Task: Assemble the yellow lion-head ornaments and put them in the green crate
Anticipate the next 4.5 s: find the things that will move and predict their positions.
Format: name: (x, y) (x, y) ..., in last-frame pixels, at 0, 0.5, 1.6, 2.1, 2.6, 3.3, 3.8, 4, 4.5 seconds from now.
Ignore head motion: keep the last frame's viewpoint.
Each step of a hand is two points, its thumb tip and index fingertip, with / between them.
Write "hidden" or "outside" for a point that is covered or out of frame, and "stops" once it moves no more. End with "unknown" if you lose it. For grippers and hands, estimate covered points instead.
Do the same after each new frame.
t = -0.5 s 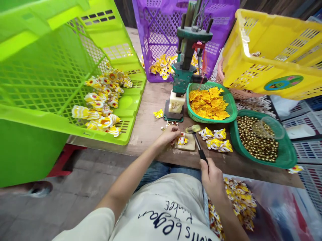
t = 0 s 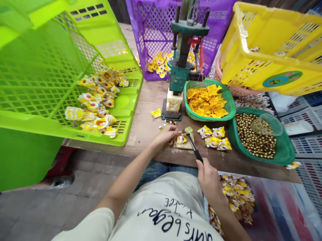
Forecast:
small hammer with black handle: (194, 147) (194, 140) (193, 137) stops
yellow and white lion-head ornament: (182, 139) (184, 138) (183, 132) (192, 114) (192, 118) (190, 121) (188, 122) (185, 122) (179, 130)
left hand: (182, 132)/(176, 133) (183, 133)/(177, 135) (183, 131)/(181, 128) (193, 115)/(191, 111) (192, 122)/(188, 115) (188, 125)/(188, 120) (186, 123)/(185, 120) (182, 122)/(182, 119) unknown
right hand: (197, 160)/(196, 165) (198, 152)/(198, 147) (248, 140)/(247, 140) (203, 120)/(198, 117) (198, 123)/(197, 120) (191, 126)/(196, 122) (188, 129)/(193, 124) (186, 126)/(192, 120) (185, 129)/(183, 128)

